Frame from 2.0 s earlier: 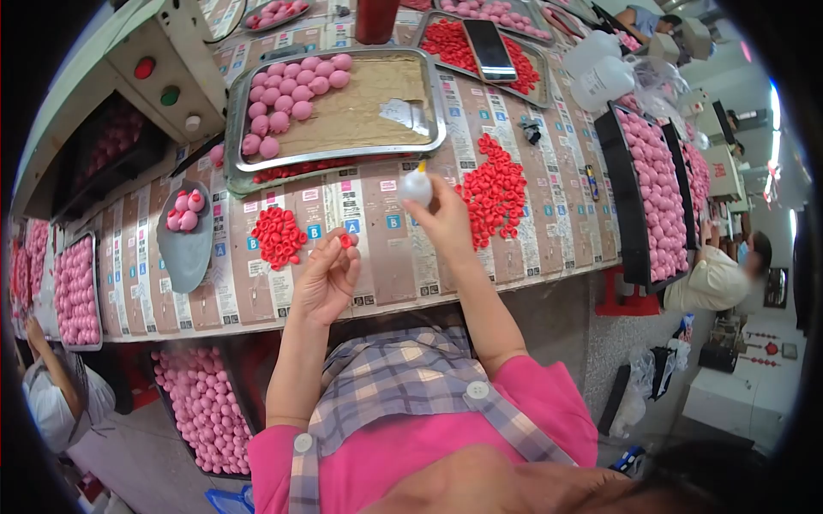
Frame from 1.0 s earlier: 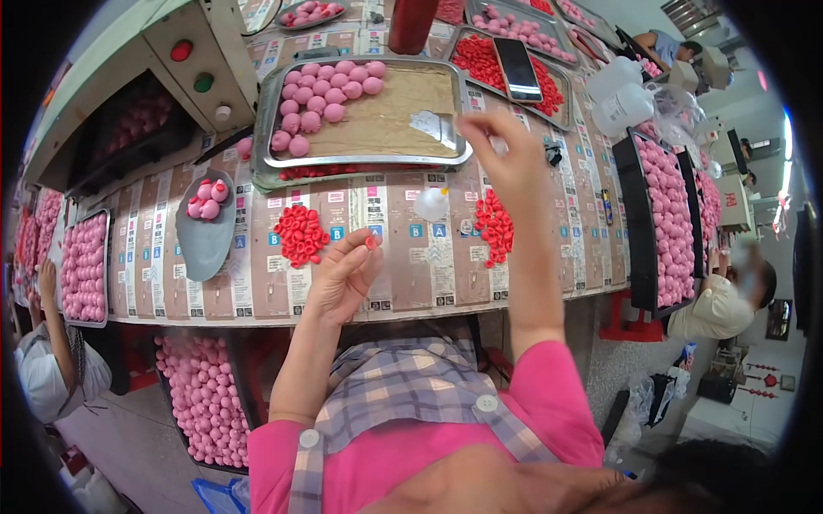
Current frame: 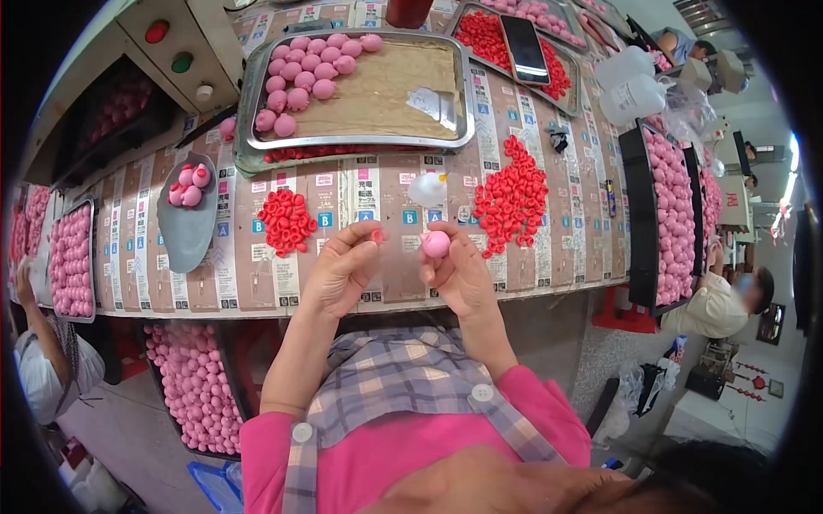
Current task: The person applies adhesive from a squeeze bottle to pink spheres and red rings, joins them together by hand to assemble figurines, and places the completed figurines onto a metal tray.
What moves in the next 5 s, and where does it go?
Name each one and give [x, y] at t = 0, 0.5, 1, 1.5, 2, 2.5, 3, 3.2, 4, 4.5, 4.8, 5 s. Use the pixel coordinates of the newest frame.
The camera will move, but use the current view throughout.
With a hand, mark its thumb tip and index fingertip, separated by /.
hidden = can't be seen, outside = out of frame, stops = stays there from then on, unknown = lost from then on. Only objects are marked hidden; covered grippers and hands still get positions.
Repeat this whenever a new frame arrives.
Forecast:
white squeeze bottle with yellow nozzle: [428, 189] [428, 189] [428, 189] [428, 189] [428, 189] [428, 189] [435, 192] [466, 227] [442, 262] [441, 265] [463, 235] [442, 191]
pink sphere: [436, 243] [417, 250] [414, 257] [409, 261] [381, 243] [382, 240] [358, 228] [354, 226] [352, 223] [349, 222] [343, 221] [334, 219]
small red ring: hidden hidden hidden hidden [468, 220] hidden hidden hidden hidden hidden [362, 233] [351, 232]
left hand: [368, 244]/[373, 225] [383, 257]/[387, 237] [398, 272]/[396, 243] [400, 272]/[396, 243] [390, 257]/[381, 225] [380, 245]/[393, 229] [355, 237]/[356, 211] [356, 240]/[352, 210] [355, 237]/[353, 208] [346, 231]/[346, 205] [339, 229]/[340, 207] [330, 228]/[331, 207]
right hand: [448, 250]/[432, 228] [413, 265]/[418, 235] [404, 273]/[415, 247] [414, 265]/[416, 247] [467, 228]/[473, 221] [402, 271]/[402, 258] [422, 203]/[437, 172] [443, 241]/[461, 208] [418, 278]/[450, 251] [416, 277]/[446, 252] [455, 244]/[471, 225] [437, 206]/[439, 189]

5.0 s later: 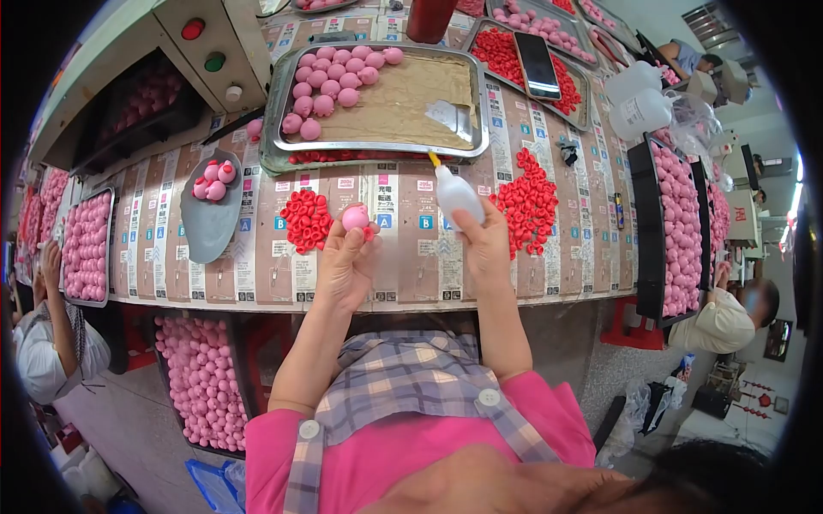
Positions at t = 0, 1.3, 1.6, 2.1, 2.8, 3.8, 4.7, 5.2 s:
white squeeze bottle with yellow nozzle: [458, 197] [433, 199] [433, 199] [433, 199] [433, 199] [433, 199] [453, 206] [492, 241]
pink sphere: [355, 218] [394, 243] [400, 246] [405, 267] [409, 262] [211, 196] [219, 207] [219, 207]
left hand: [352, 226]/[353, 207] [403, 259]/[393, 229] [404, 263]/[390, 235] [408, 283]/[409, 247] [403, 268]/[405, 239] [229, 205]/[218, 179] [319, 248]/[314, 240] [364, 235]/[378, 232]
right hand: [453, 210]/[454, 195] [421, 245]/[420, 232] [421, 250]/[419, 238] [429, 266]/[394, 250] [400, 282]/[407, 242] [435, 243]/[439, 221] [439, 214]/[446, 195] [495, 260]/[502, 226]

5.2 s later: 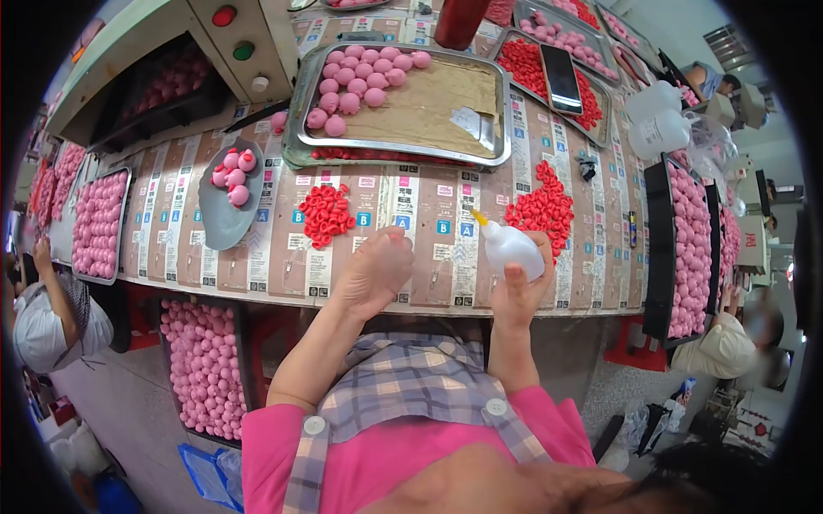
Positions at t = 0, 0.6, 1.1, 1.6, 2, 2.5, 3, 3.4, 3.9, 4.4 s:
white squeeze bottle with yellow nozzle: [511, 249] [486, 269] [483, 265] [488, 210] [414, 190] stops
pink sphere: [374, 96] [374, 96] [374, 96] [374, 96] [374, 96] [374, 96] [485, 190] [450, 243] [440, 252] [436, 255]
small red ring: [395, 236] hidden hidden [368, 226] [344, 223] [355, 227] [381, 228] [403, 240] [418, 245] hidden
left hand: [384, 235]/[397, 233] [393, 239]/[409, 240] [392, 237]/[406, 241] [354, 223]/[363, 219] [329, 223]/[336, 211] [343, 226]/[345, 216] [372, 237]/[378, 219] [396, 243]/[401, 229] [413, 256]/[417, 242] [423, 269]/[419, 240]
right hand: [513, 268]/[520, 236] [464, 279]/[493, 257] [461, 273]/[489, 254] [479, 221]/[487, 204] [405, 207]/[414, 183] [381, 101]/[384, 84] [493, 189]/[483, 160] [463, 246]/[447, 221] [438, 266]/[441, 234] [440, 263]/[439, 240]

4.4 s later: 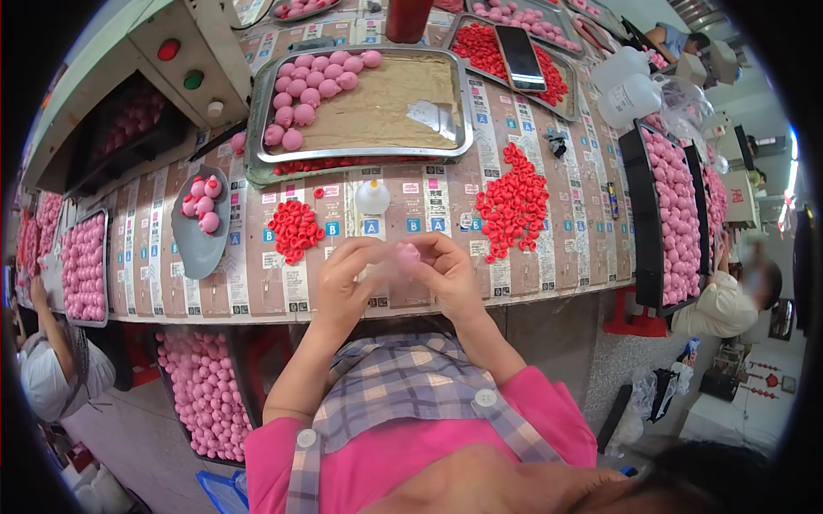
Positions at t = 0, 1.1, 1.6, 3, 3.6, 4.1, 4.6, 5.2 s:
white squeeze bottle with yellow nozzle: [373, 197] [373, 197] [373, 197] [427, 256] [425, 257] [427, 254] [424, 193] [399, 194]
pink sphere: [406, 256] [379, 242] [347, 235] [339, 228] [338, 228] [339, 229] [327, 228] [340, 228]
small red ring: hidden [423, 249] hidden hidden hidden hidden [341, 246] hidden
left hand: [393, 272]/[385, 244] [385, 251]/[381, 234] [345, 242]/[348, 225] [335, 240]/[345, 226] [332, 236]/[343, 222] [333, 237]/[345, 224] [326, 236]/[333, 224] [340, 240]/[343, 224]
right hand: [408, 265]/[406, 241] [428, 260]/[431, 250] [402, 228]/[416, 201] [409, 270]/[435, 244] [406, 270]/[432, 244] [412, 262]/[436, 239] [422, 204]/[424, 186] [405, 244]/[416, 216]

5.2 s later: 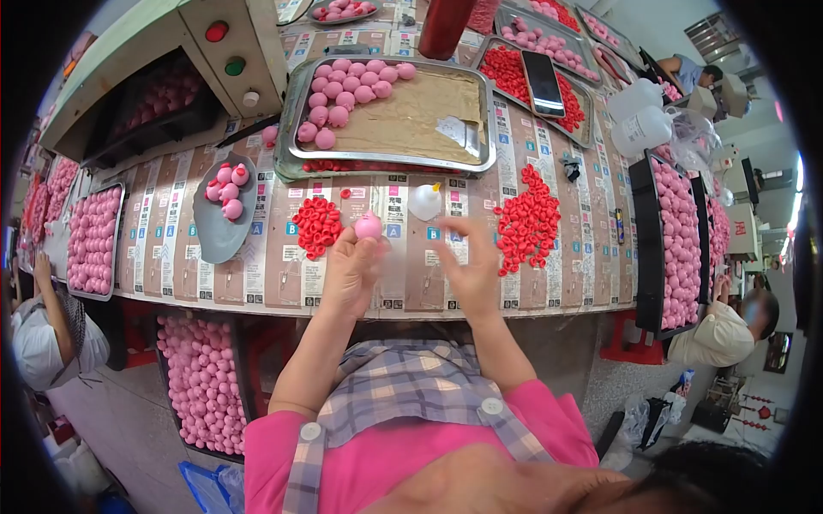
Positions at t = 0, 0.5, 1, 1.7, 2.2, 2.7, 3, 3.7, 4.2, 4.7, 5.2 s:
pink sphere: [368, 227] [397, 242] [407, 251] [410, 249] [424, 252] [425, 256] [426, 256] [412, 244] [406, 248] [401, 252] [395, 255]
pink sphere: [325, 139] [325, 139] [325, 139] [325, 139] [325, 139] [325, 139] [325, 139] [325, 139] [337, 124] [336, 131] [373, 236]
small red ring: hidden hidden hidden hidden [437, 252] [437, 257] [437, 258] [456, 247] [453, 250] [459, 253] [434, 256]
left hand: [369, 238]/[372, 224] [403, 258]/[398, 234] [405, 268]/[398, 236] [410, 262]/[397, 240] [424, 257]/[426, 245] [421, 262]/[428, 247] [422, 262]/[424, 251] [408, 252]/[399, 232] [338, 137]/[328, 116] [343, 145]/[332, 123] [384, 251]/[374, 222]
right hand: [430, 248]/[442, 223] [413, 273]/[420, 252] [435, 258]/[431, 242] [430, 254]/[428, 241] [441, 260]/[439, 249] [441, 266]/[441, 256] [440, 265]/[441, 254] [462, 254]/[464, 241] [459, 256]/[460, 244] [467, 259]/[465, 246] [437, 266]/[438, 254]

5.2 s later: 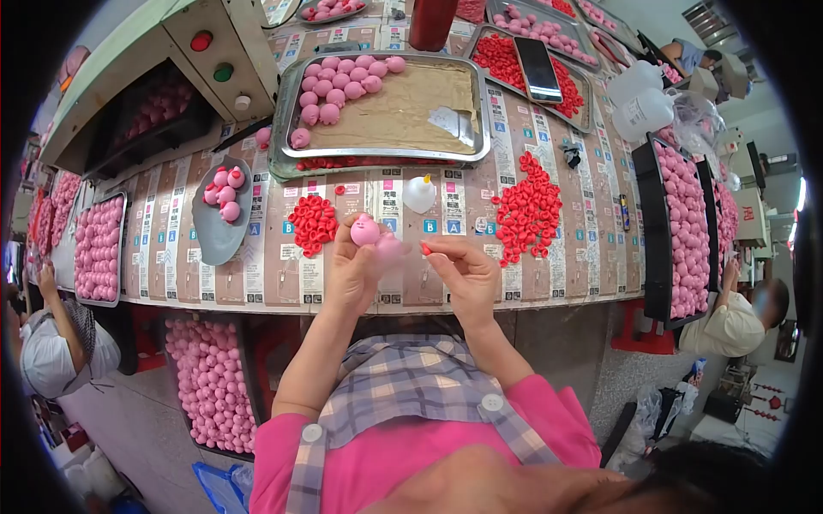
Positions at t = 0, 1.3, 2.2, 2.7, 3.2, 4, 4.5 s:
pink sphere: [387, 249] [384, 222] stops
pink sphere: [365, 231] [359, 234] [397, 253] [393, 247] [396, 254] [409, 254] [412, 249]
left hand: [375, 245]/[366, 217] [363, 248]/[361, 218] [391, 254]/[397, 234] [390, 256]/[398, 233] [405, 266]/[397, 238] [419, 263]/[412, 242] [415, 265]/[409, 231]

